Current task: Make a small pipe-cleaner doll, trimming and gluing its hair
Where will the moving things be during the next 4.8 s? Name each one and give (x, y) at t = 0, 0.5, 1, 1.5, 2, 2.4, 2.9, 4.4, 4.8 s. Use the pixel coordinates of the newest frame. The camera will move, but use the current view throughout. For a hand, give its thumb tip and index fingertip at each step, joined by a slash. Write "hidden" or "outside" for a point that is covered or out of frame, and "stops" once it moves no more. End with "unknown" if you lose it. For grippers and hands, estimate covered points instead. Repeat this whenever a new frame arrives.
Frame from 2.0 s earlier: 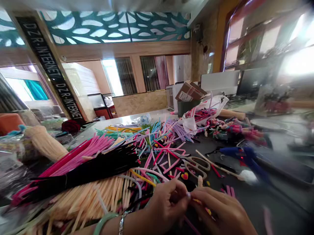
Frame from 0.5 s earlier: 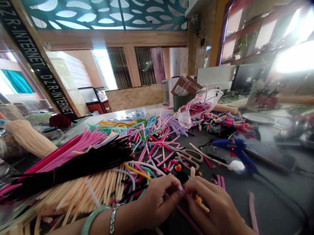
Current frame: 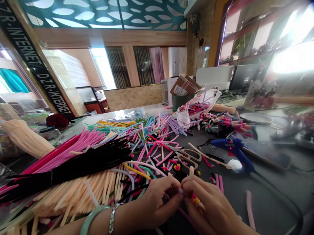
short lavender pipe cleaner: (181, 191) (183, 193) (180, 187) (181, 184) (181, 182) (180, 182) (179, 182) (182, 187) (181, 181)
left hand: (181, 196)/(180, 200) (181, 197)/(178, 198) (183, 192)/(180, 193) (181, 191)/(179, 190) (182, 188)/(182, 189) (182, 187)/(181, 190) (181, 188)/(180, 192) (180, 182)/(182, 189) (179, 177)/(179, 186)
right hand: (192, 198)/(183, 200) (191, 197)/(186, 204) (192, 191)/(186, 195) (190, 191)/(185, 195) (189, 187)/(187, 193) (190, 185)/(189, 193) (186, 186)/(185, 191) (190, 182)/(191, 193) (190, 182)/(188, 191)

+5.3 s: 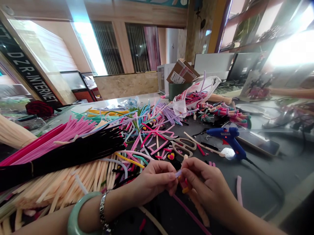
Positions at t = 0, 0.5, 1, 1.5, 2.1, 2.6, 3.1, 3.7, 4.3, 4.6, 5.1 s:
left hand: (177, 175)/(175, 181) (175, 183)/(175, 187) (171, 176)/(178, 174) (172, 173)/(174, 170) (175, 174)/(175, 172) (173, 171)/(175, 168) (174, 170)/(174, 172) (173, 170)/(169, 182) (175, 171)/(169, 184) (175, 171)/(172, 183) (176, 175)/(176, 178)
right hand: (182, 168)/(182, 177) (178, 178)/(177, 181) (182, 173)/(181, 179) (183, 172)/(177, 174) (185, 172)/(181, 176) (186, 171)/(179, 176) (187, 172)/(182, 176) (184, 174)/(181, 176) (185, 174)/(181, 176) (185, 173)/(181, 175) (184, 174)/(178, 176)

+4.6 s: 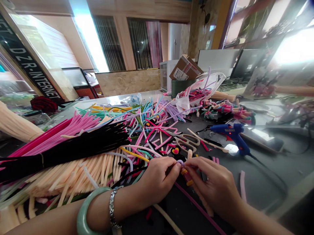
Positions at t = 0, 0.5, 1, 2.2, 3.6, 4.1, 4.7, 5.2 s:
short lavender pipe cleaner: (180, 163) (177, 166) (178, 165) (178, 165) (183, 170) (183, 168) stops
left hand: (179, 164)/(176, 176) (180, 169)/(181, 172) (179, 168)/(179, 171) (178, 168)/(180, 171) (184, 177)/(184, 182) (180, 170)/(181, 173) (178, 168)/(180, 170) (176, 167)/(183, 164)
right hand: (190, 166)/(185, 168) (189, 168)/(183, 169) (188, 170)/(189, 174) (186, 171)/(183, 177) (189, 173)/(186, 178) (188, 167)/(184, 173) (184, 167)/(184, 178) (182, 167)/(186, 182)

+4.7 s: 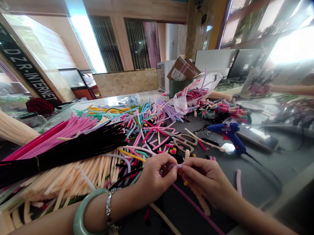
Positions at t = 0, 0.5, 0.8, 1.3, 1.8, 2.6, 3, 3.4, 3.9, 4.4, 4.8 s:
left hand: (175, 168)/(177, 170) (173, 167)/(180, 164) (173, 167)/(181, 164) (177, 172)/(185, 170) (176, 170)/(183, 172) (176, 168)/(185, 166) (177, 169)/(185, 167) (177, 168)/(184, 168) (180, 171)/(178, 162) (179, 170)/(177, 154) (179, 172)/(179, 154)
right hand: (181, 167)/(182, 178) (179, 167)/(183, 182) (180, 168)/(184, 183) (178, 172)/(185, 186) (179, 173)/(185, 187) (179, 174)/(185, 187) (179, 175)/(185, 188) (179, 174)/(185, 187) (182, 174)/(188, 187) (186, 171)/(183, 176) (184, 169)/(183, 174)

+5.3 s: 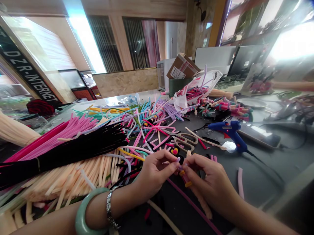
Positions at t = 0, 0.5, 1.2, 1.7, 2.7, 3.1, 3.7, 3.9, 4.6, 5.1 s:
left hand: (179, 164)/(178, 164) (181, 164)/(177, 164) (185, 169)/(180, 170) (183, 168)/(180, 169) (180, 172)/(180, 174) (184, 177)/(178, 176) (186, 173)/(178, 173) (187, 176)/(178, 174) (182, 166)/(176, 164) (184, 170)/(178, 163)
right hand: (186, 167)/(185, 173) (186, 167)/(185, 171) (185, 165)/(186, 172) (185, 167)/(184, 172) (184, 169)/(184, 174) (183, 170)/(183, 176) (186, 171)/(181, 175) (187, 172)/(179, 177) (183, 169)/(181, 174) (184, 166)/(181, 171)

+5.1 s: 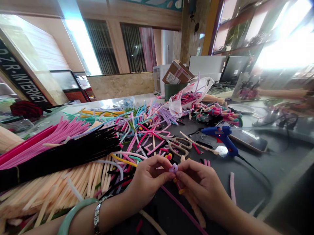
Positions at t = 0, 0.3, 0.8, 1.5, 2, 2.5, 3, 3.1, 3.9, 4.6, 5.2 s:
short lavender pipe cleaner: (174, 168) (174, 170) (175, 171) (176, 172) (175, 174) (170, 165) (168, 163) (168, 164) (179, 158) (172, 147) (189, 157)
metal scissors: (175, 144) (175, 144) (175, 144) (175, 144) (175, 144) (175, 144) (173, 143) (176, 143) (205, 155) (196, 158) (215, 155)
left hand: (177, 176)/(172, 169) (178, 176)/(173, 171) (176, 177)/(174, 175) (177, 177)/(176, 175) (175, 176)/(174, 178) (169, 164)/(168, 170) (169, 164)/(167, 168) (168, 162)/(166, 167) (181, 156)/(176, 160) (174, 145)/(172, 153) (187, 157)/(186, 165)
right hand: (178, 172)/(175, 177) (177, 172)/(176, 179) (177, 174)/(175, 180) (181, 173)/(179, 178) (179, 174)/(177, 180) (185, 152)/(183, 148) (178, 146)/(178, 142) (180, 145)/(182, 142) (198, 173)/(206, 159) (194, 178)/(198, 161) (195, 160)/(199, 153)

